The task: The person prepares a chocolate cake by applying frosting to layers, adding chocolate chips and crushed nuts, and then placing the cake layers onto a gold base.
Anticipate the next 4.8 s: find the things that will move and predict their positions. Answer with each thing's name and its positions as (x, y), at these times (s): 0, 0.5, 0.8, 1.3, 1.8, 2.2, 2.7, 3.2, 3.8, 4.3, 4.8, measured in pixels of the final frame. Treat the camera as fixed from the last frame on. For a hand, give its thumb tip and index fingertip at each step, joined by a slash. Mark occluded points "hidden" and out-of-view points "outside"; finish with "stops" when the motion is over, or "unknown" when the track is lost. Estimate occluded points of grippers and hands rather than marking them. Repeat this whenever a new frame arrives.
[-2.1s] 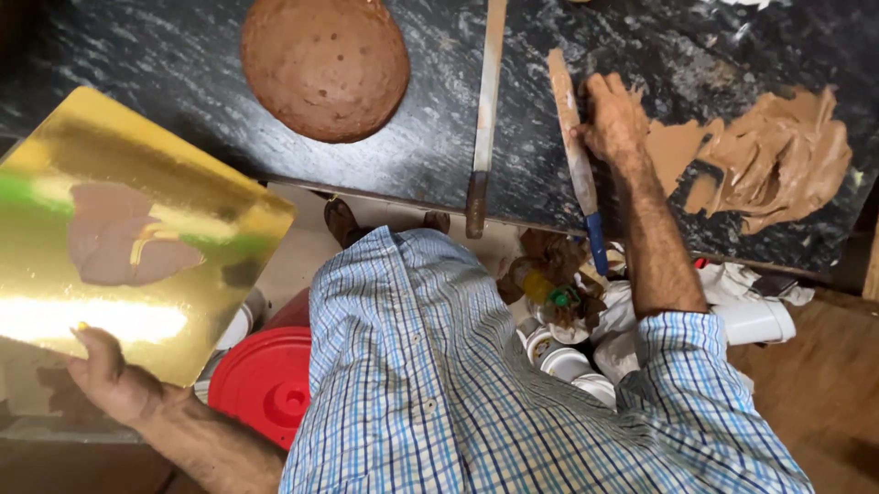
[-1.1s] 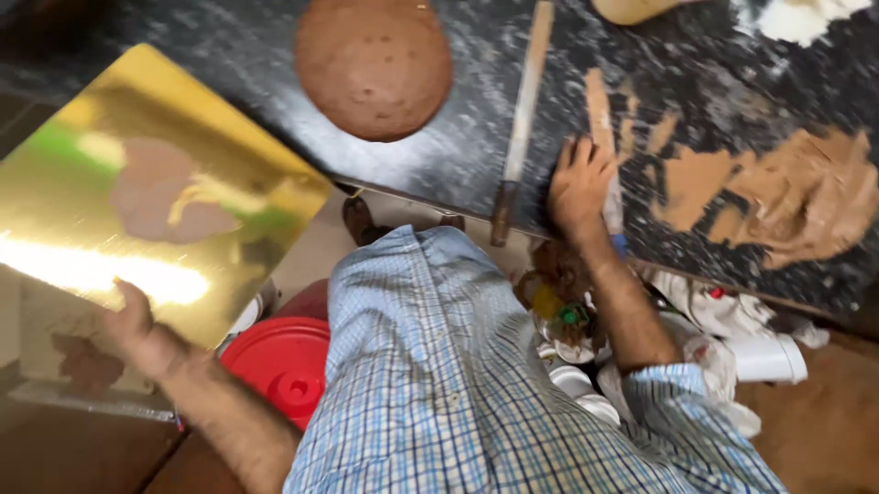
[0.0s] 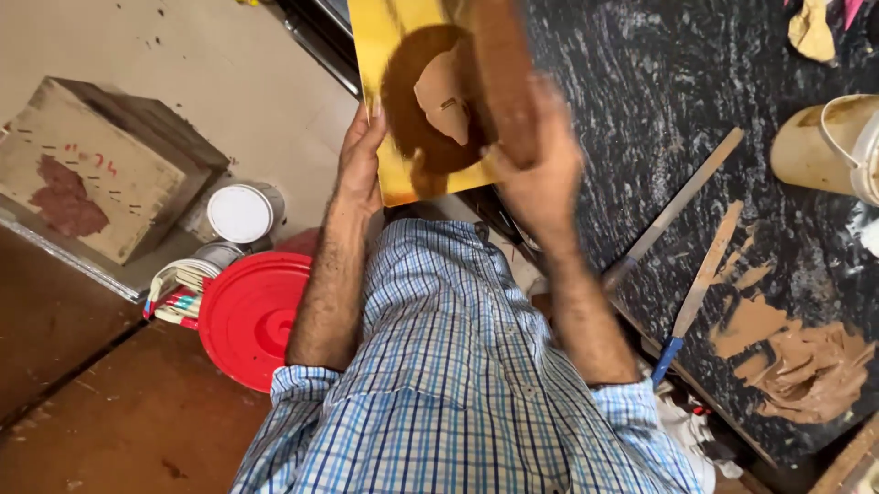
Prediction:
square gold cake board: (429, 93) (448, 78) (450, 74) (447, 44) (456, 58) (460, 59) (411, 91) outside outside (607, 150) (571, 85)
round chocolate cake: (503, 75) (462, 74) (461, 71) (458, 50) (466, 66) (463, 61) (431, 95) outside outside (573, 133) (543, 59)
blue-handled palette knife: (699, 288) (699, 288) (699, 288) (699, 288) (699, 288) (699, 288) (699, 288) (699, 288) (699, 288) (689, 287) (743, 387)
left hand: (379, 108)/(394, 82) (378, 97)/(402, 89) (369, 96)/(388, 91) (343, 98)/(317, 70) (508, 59)/(481, 18) (349, 29)/(315, 18) (325, 98)/(372, 93) outside outside (559, 175)/(558, 132) (472, 94)/(468, 56)
right hand: (490, 147)/(533, 84) (428, 167)/(432, 100) (423, 180)/(440, 105) (377, 126)/(363, 81) (590, 106)/(595, 88) (552, 103)/(574, 77) (403, 172)/(417, 95) (552, 188)/(574, 164) (602, 274)/(641, 271) (657, 344)/(686, 326) (717, 413)/(744, 394)

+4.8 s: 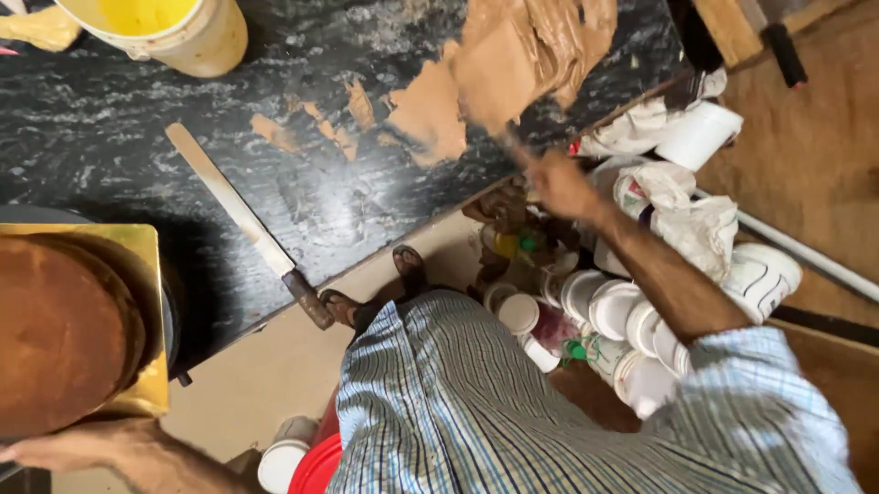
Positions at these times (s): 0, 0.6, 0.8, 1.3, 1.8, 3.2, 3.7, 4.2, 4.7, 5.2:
square gold cake board: (48, 327) (42, 318) (49, 307) (101, 292) (101, 277) (100, 282) (115, 278) (91, 307) (109, 282) (136, 265)
round chocolate cake: (34, 333) (32, 319) (37, 314) (91, 294) (94, 278) (96, 277) (110, 282) (84, 304) (95, 278) (123, 256)
blue-handled palette knife: (511, 141) (438, 183) (498, 151) (511, 169) (518, 142) (435, 181) (520, 137) (402, 246) (187, 257) (184, 272)
dark gray cake turntable: (55, 313) (83, 306) (86, 292) (127, 284) (137, 262) (136, 255) (147, 276) (178, 238) (189, 213) (188, 216)
left hand: (15, 444)/(1, 419) (36, 439)/(20, 413) (26, 422)/(5, 408) (53, 387)/(30, 375) (52, 382)/(32, 375) (78, 392)/(106, 349) (51, 441)/(87, 386) (36, 448)/(74, 357) (84, 384)/(93, 355) (197, 349)/(188, 336)
right hand: (537, 177)/(516, 145) (465, 227)/(450, 190) (500, 186)/(498, 157) (528, 194)/(520, 177) (518, 184)/(515, 145) (439, 219)/(452, 194) (532, 150)/(527, 124) (417, 274)/(405, 242) (231, 300)/(176, 287) (233, 309)/(180, 297)

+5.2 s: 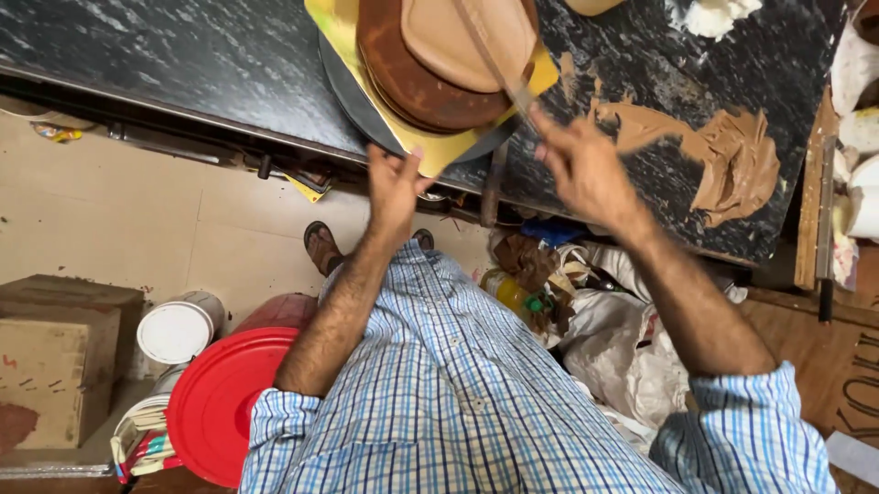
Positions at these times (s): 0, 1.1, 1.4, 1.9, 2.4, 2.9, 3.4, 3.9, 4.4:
square gold cake board: (437, 58) (433, 73) (436, 70) (442, 76) (438, 74) (442, 70) (441, 64) stops
round chocolate cake: (446, 44) (439, 69) (442, 68) (446, 71) (449, 69) (447, 67) (445, 57) (440, 46) (446, 48)
blue-handled palette knife: (519, 96) (514, 125) (504, 143) (501, 155) (496, 151) (488, 146) (484, 147) (485, 134) (514, 125)
left hand: (418, 153)/(391, 139) (418, 200)/(412, 157) (417, 194)/(401, 148) (417, 202)/(402, 149) (430, 203)/(414, 155) (423, 200)/(402, 151) (424, 205)/(409, 157) (419, 207)/(420, 166) (396, 167)/(384, 152)
right hand: (542, 149)/(529, 109) (530, 165)/(513, 126) (520, 196)/(517, 159) (514, 207)/(512, 168) (507, 207)/(506, 167) (510, 206)/(506, 164) (505, 202)/(499, 163) (508, 194)/(499, 155) (529, 185)/(525, 143)

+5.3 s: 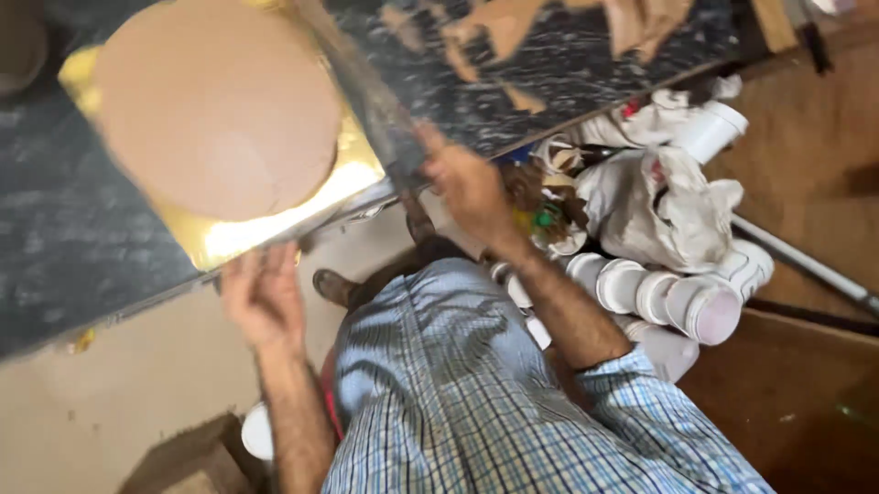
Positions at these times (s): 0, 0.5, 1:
round chocolate cake: (217, 104) (213, 140) (196, 125)
blue-handled palette knife: (389, 110) (603, 23) (512, 144)
dark gray cake turntable: (220, 130) (240, 138) (226, 134)
left hand: (246, 269)/(235, 246) (229, 245)/(212, 229) (219, 254)/(210, 234)
right hand: (439, 169)/(428, 149) (598, 47)/(608, 17) (527, 148)/(521, 115)

